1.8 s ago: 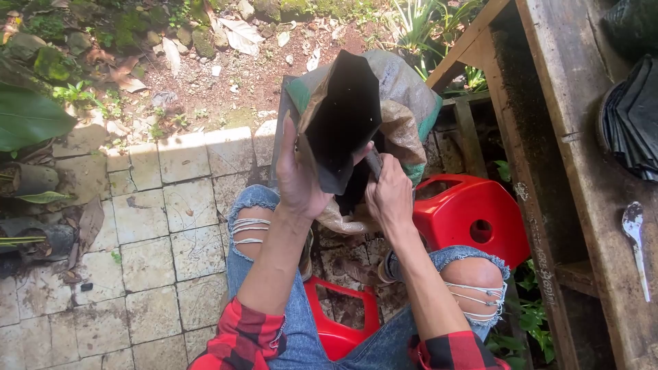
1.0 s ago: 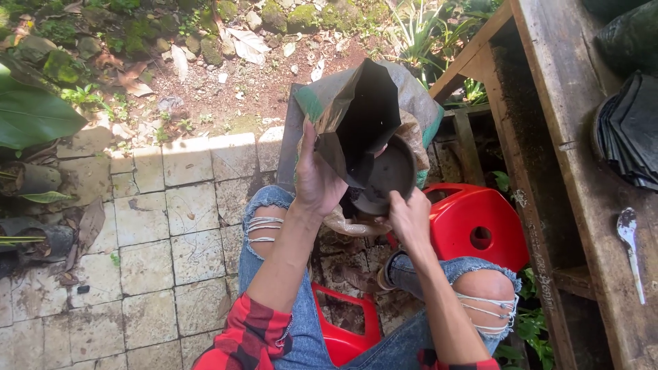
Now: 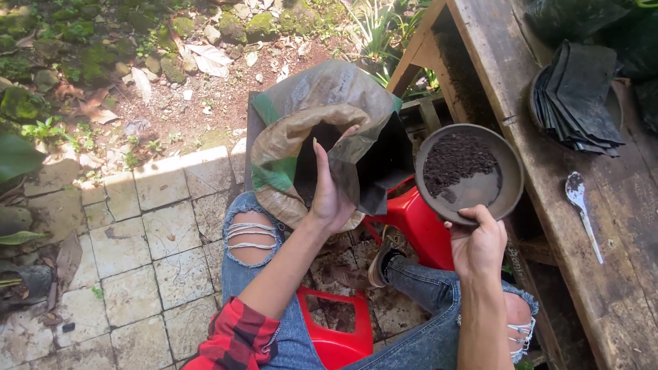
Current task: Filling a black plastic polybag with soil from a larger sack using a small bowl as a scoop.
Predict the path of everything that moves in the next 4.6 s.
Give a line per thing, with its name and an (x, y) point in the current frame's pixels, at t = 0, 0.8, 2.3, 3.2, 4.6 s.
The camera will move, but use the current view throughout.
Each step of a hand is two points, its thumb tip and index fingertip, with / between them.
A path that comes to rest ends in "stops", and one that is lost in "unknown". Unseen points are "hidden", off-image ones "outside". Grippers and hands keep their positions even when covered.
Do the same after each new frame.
black plastic polybag: (370, 164) (364, 156) (372, 170) (364, 172) (357, 171)
shallow round brown bowl: (469, 175) (487, 165) (464, 168) (450, 168) (433, 170)
left hand: (313, 144)/(354, 126) (313, 146)/(344, 141) (335, 164)/(332, 157) (324, 167)/(338, 152) (321, 162)/(341, 157)
right hand: (461, 213)/(470, 208) (474, 209)/(488, 202) (451, 209)/(454, 220) (439, 211)/(437, 227) (421, 217)/(419, 205)

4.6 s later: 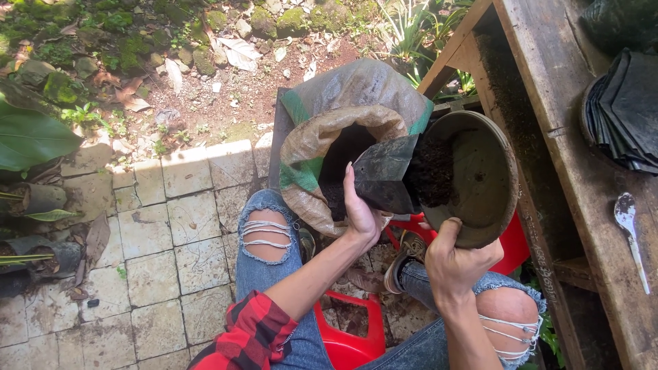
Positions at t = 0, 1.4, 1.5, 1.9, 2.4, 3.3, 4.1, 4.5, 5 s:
black plastic polybag: (386, 175) (390, 180) (390, 180) (391, 181) (400, 188) (346, 166) (318, 146) stops
shallow round brown bowl: (468, 179) (455, 181) (454, 181) (451, 183) (537, 188) (502, 168) (370, 166) (351, 168) (371, 182)
left hand: (349, 162)/(369, 158) (350, 168)/(372, 162) (350, 167)/(372, 160) (348, 167)/(378, 162) (357, 167)/(399, 167) (291, 135)/(322, 119) (258, 139)/(288, 119) (253, 140)/(280, 119) (257, 139)/(288, 119)
right hand: (450, 228)/(450, 215) (460, 219)/(470, 202) (459, 217)/(467, 199) (456, 217)/(467, 200) (484, 219)/(528, 216) (476, 206)/(500, 207) (372, 187)/(378, 182) (357, 181)/(354, 181) (386, 204)/(379, 203)

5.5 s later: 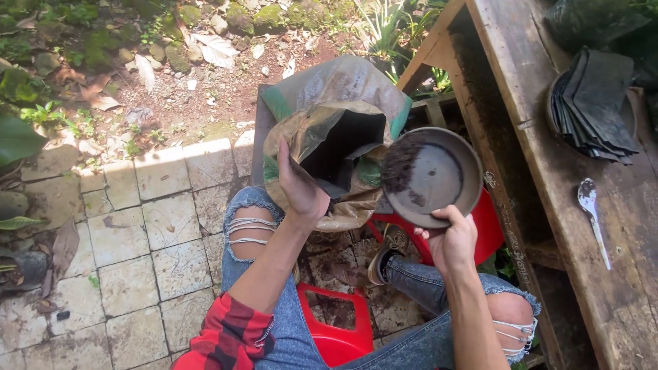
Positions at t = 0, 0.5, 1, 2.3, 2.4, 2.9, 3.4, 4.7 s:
black plastic polybag: (337, 150) (372, 149) (376, 148) (386, 163) (388, 166) (384, 167) (384, 166) (393, 176)
shallow round brown bowl: (432, 177) (482, 175) (477, 171) (516, 174) (512, 174) (482, 173) (484, 171) (490, 171)
left hand: (277, 135)/(306, 118) (325, 132)/(369, 131) (328, 131)/(372, 129) (345, 157)/(362, 142) (346, 158)/(362, 143) (344, 165)/(355, 142) (345, 163)/(357, 139) (353, 173)/(361, 150)
right hand: (433, 212)/(439, 205) (460, 214)/(468, 211) (459, 211)/(465, 209) (483, 210)/(504, 201) (477, 210)/(504, 206) (450, 207)/(469, 209) (453, 215)/(465, 204) (456, 211)/(472, 199)

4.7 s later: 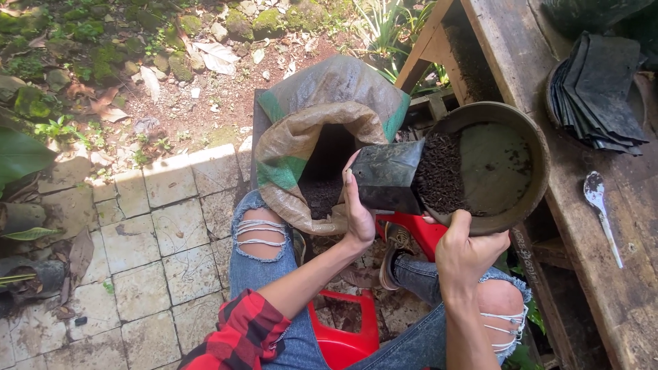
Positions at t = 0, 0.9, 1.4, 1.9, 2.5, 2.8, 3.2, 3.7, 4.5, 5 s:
shallow round brown bowl: (483, 169) (471, 170) (483, 168) (498, 169) (479, 171) (480, 171) (468, 171) (459, 170) (474, 175) (534, 163)
left hand: (345, 175)/(353, 151) (345, 174)/(353, 151) (342, 172)/(355, 150) (348, 169)/(363, 150) (348, 169)/(364, 152) (349, 168)/(364, 153) (348, 166)/(365, 152) (349, 167)/(368, 153) (351, 170)/(373, 158) (351, 171)/(375, 163)
right hand: (449, 211)/(465, 198) (447, 212)/(464, 197) (455, 213)/(473, 198) (466, 216)/(482, 201) (462, 216)/(478, 201) (461, 213)/(478, 198) (463, 208)/(477, 195) (463, 208)/(475, 193) (464, 206)/(473, 198) (489, 195)/(516, 197)

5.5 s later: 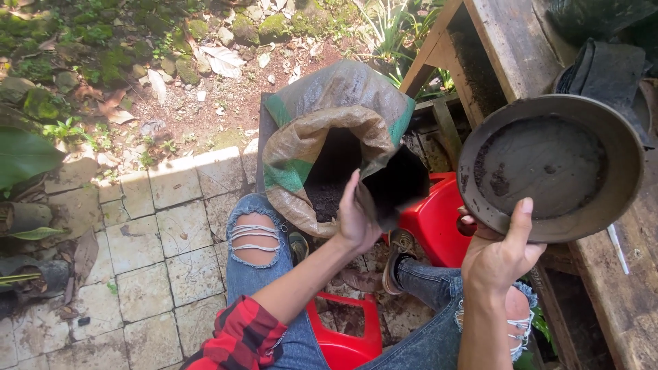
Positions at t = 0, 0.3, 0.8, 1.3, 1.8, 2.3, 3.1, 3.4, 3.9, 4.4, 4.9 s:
black plastic polybag: (394, 185) (394, 191) (325, 147) (306, 137) (299, 139) (295, 137) (315, 142) (343, 148) (362, 152) stops
shallow round brown bowl: (550, 169) (532, 168) (408, 176) (359, 153) (353, 155) (343, 168) (403, 186) (462, 174) (490, 166) (483, 165) (479, 168)
left hand: (355, 169)/(396, 161) (352, 171)/(386, 156) (265, 135)/(309, 111) (249, 137)/(288, 109) (247, 141)/(268, 109) (245, 145)/(265, 113) (270, 143)/(301, 117) (297, 146)/(336, 128) (322, 150)/(345, 140) stops
right hand: (527, 202)/(538, 197) (501, 202)/(519, 197) (421, 209)/(416, 201) (368, 185)/(373, 164) (352, 176)/(356, 166) (349, 188)/(347, 185) (420, 214)/(419, 209) (471, 210)/(469, 209) (487, 196)/(483, 198) (462, 206)/(474, 197) (491, 193)/(483, 201)

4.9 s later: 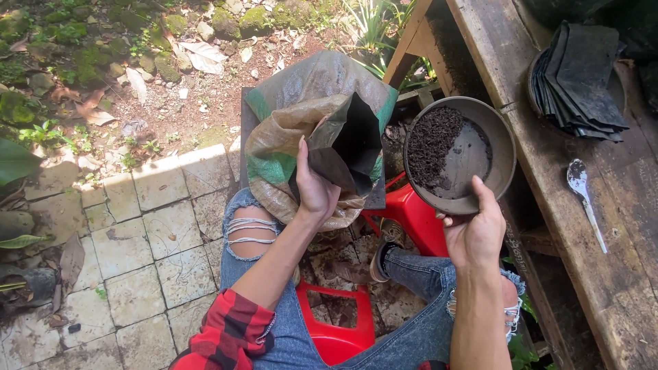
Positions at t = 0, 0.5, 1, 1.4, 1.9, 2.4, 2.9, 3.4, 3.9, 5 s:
black plastic polybag: (344, 143) (343, 142) (354, 150) (371, 160) (377, 160) (380, 163) (381, 165) (381, 166) stops
shallow round brown bowl: (460, 155) (468, 152) (482, 151) (494, 151) (499, 155) (484, 154) (480, 155) (478, 156) (477, 158) (466, 160)
left hand: (304, 142)/(324, 133) (307, 137)/(335, 123) (313, 143)/(343, 131) (326, 148)/(355, 139) (333, 154)/(353, 145) (336, 165)/(346, 157) (342, 168)/(348, 157) stops
right hand: (473, 180)/(465, 188) (456, 198)/(463, 197) (461, 194)/(472, 188) (469, 193)/(484, 187) (469, 199)/(504, 192) (455, 203)/(481, 191) (448, 205)/(463, 195) stops

